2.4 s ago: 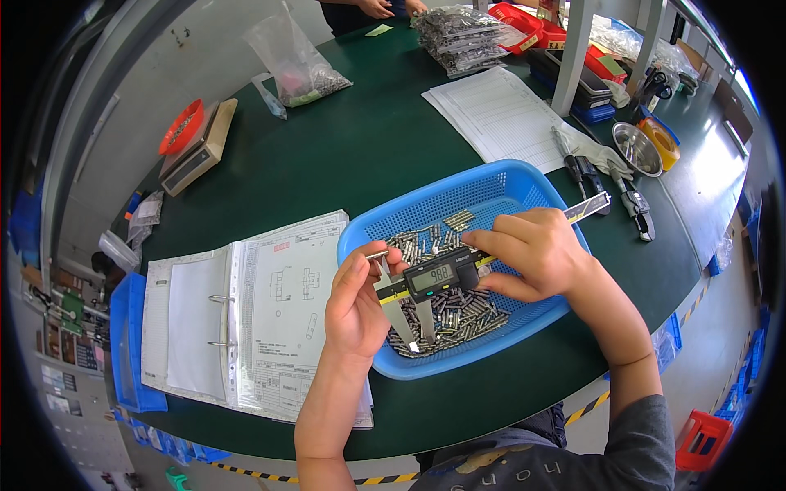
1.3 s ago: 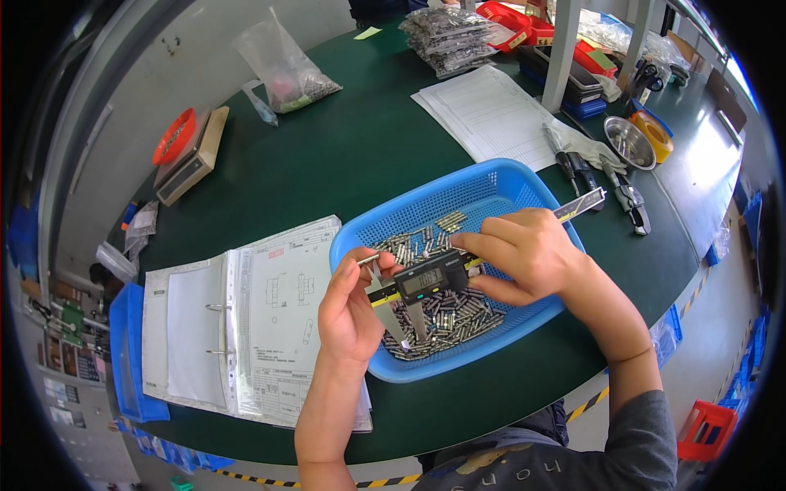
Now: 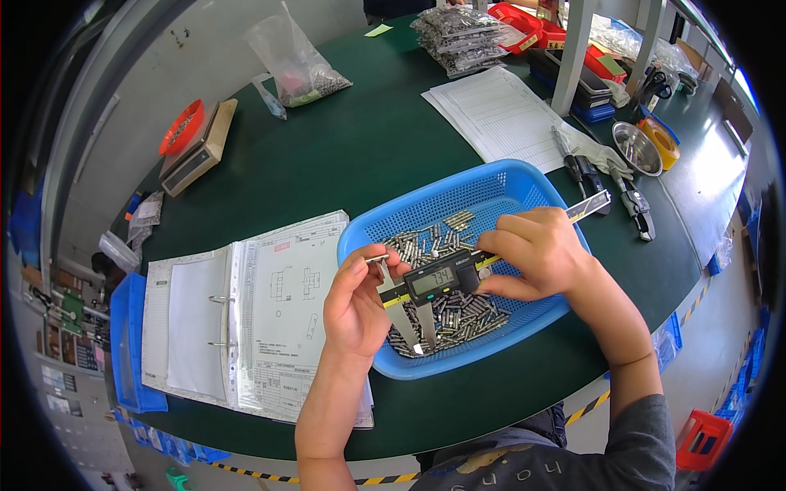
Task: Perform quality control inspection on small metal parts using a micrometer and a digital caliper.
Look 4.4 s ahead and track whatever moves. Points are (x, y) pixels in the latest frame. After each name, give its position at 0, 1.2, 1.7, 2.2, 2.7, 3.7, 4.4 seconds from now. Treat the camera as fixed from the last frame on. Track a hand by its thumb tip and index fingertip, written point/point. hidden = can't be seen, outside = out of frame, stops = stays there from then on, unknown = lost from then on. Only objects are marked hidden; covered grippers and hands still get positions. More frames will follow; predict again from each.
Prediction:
right hand: (484, 284)/(492, 246) (493, 278)/(483, 244) (492, 277)/(482, 246) (486, 280)/(480, 246) (484, 283)/(483, 245) (488, 279)/(480, 242) (483, 282)/(475, 238)

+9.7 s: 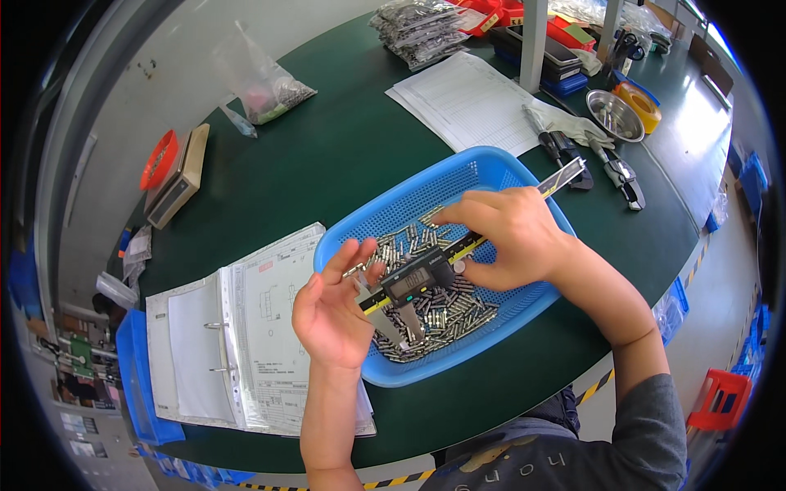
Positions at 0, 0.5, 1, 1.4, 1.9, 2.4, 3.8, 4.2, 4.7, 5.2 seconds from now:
digital caliper: (427, 269) (434, 229) (436, 236) (435, 237) (429, 221) (418, 210) (424, 231) (449, 223) (451, 273) (449, 272)
small metal pin: (354, 270) (367, 214) (374, 224) (375, 226) (354, 208) (343, 186) hidden (367, 245) (364, 265) (364, 268)
left hand: (315, 273)/(348, 247) (339, 272)/(360, 248) (343, 273)/(366, 250) (337, 274)/(368, 250) (314, 272)/(343, 245) (354, 260)/(357, 254) (356, 247)/(359, 232) (349, 249)/(370, 228) (347, 280)/(354, 257) (350, 284)/(354, 261)
right hand: (470, 265)/(449, 225) (476, 224)/(473, 205) (478, 226)/(472, 208) (478, 232)/(470, 215) (458, 245)/(458, 205) (449, 231)/(450, 198) (448, 248)/(459, 214) (477, 241)/(480, 205) (480, 270)/(483, 232) (479, 269)/(482, 230)

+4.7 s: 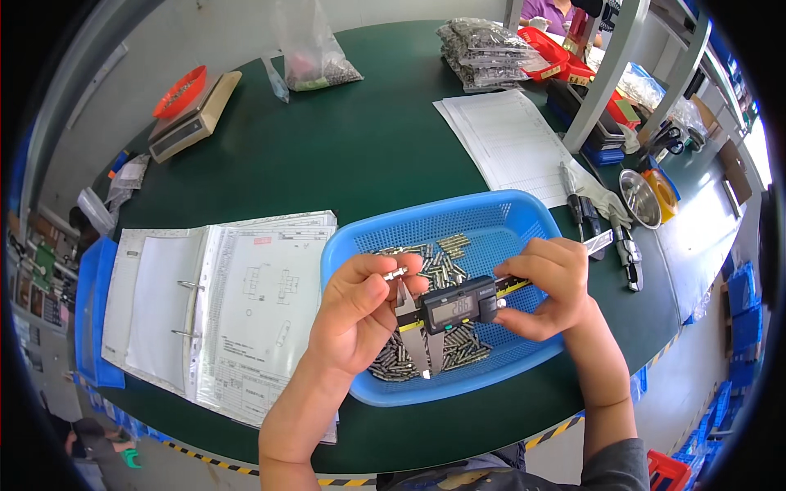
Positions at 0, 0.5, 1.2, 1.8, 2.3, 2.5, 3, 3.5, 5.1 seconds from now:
left hand: (371, 284)/(387, 263) (374, 289)/(387, 267) (365, 278)/(388, 255) (360, 271)/(384, 248) (362, 271)/(384, 249) (361, 271)/(386, 250) (365, 275)/(392, 251) (359, 270)/(388, 255) (360, 269)/(390, 253)

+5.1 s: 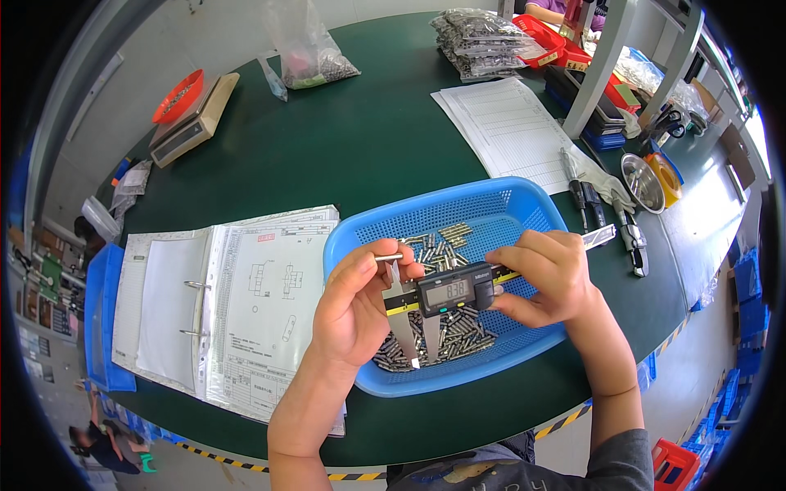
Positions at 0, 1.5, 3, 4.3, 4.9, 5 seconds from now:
digital caliper: hidden (460, 290) (463, 287) (459, 280) (490, 287) (490, 290)
left hand: (362, 262)/(390, 245) (358, 261)/(396, 237) (360, 260)/(391, 240) (364, 258)/(394, 239) (418, 247)/(431, 238) (422, 246)/(434, 239)

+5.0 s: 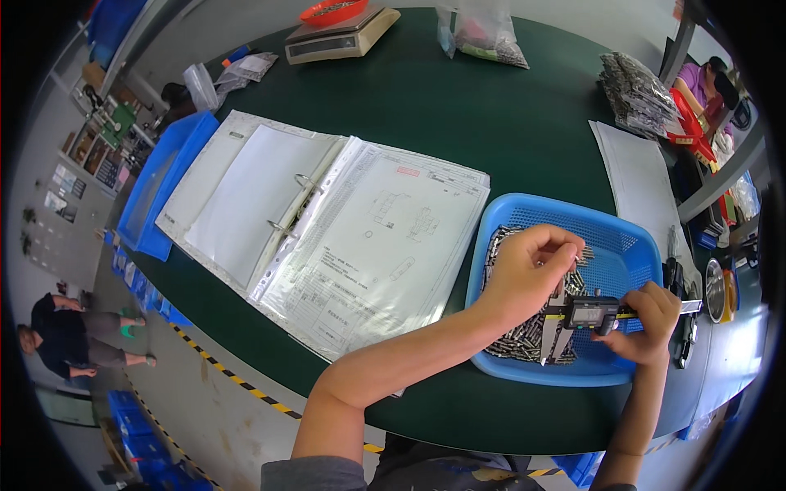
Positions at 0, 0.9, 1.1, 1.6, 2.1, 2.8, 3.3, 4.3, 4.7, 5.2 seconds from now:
digital caliper: (597, 313) (641, 253) (632, 256) (627, 255) (627, 256) (618, 257) (636, 239) (635, 251) (628, 254) (626, 252)
small metal pin: hidden (570, 257) (567, 266) (566, 261) (565, 262) (558, 265) (573, 233) hidden hidden hidden
left hand: (574, 249)/(581, 248) (563, 267)/(565, 236) (561, 270)/(561, 233) (560, 267)/(557, 231) (560, 266)/(556, 229) (555, 266)/(557, 231) (511, 293)/(517, 272) (556, 262)/(559, 247) stops
right hand: (590, 331)/(631, 304) (641, 288)/(662, 250) (632, 289)/(659, 249) (631, 293)/(660, 243) (629, 293)/(661, 243) (621, 287)/(644, 272) (630, 274)/(661, 239) (630, 284)/(665, 245) (624, 287)/(657, 248) (624, 285)/(651, 257)

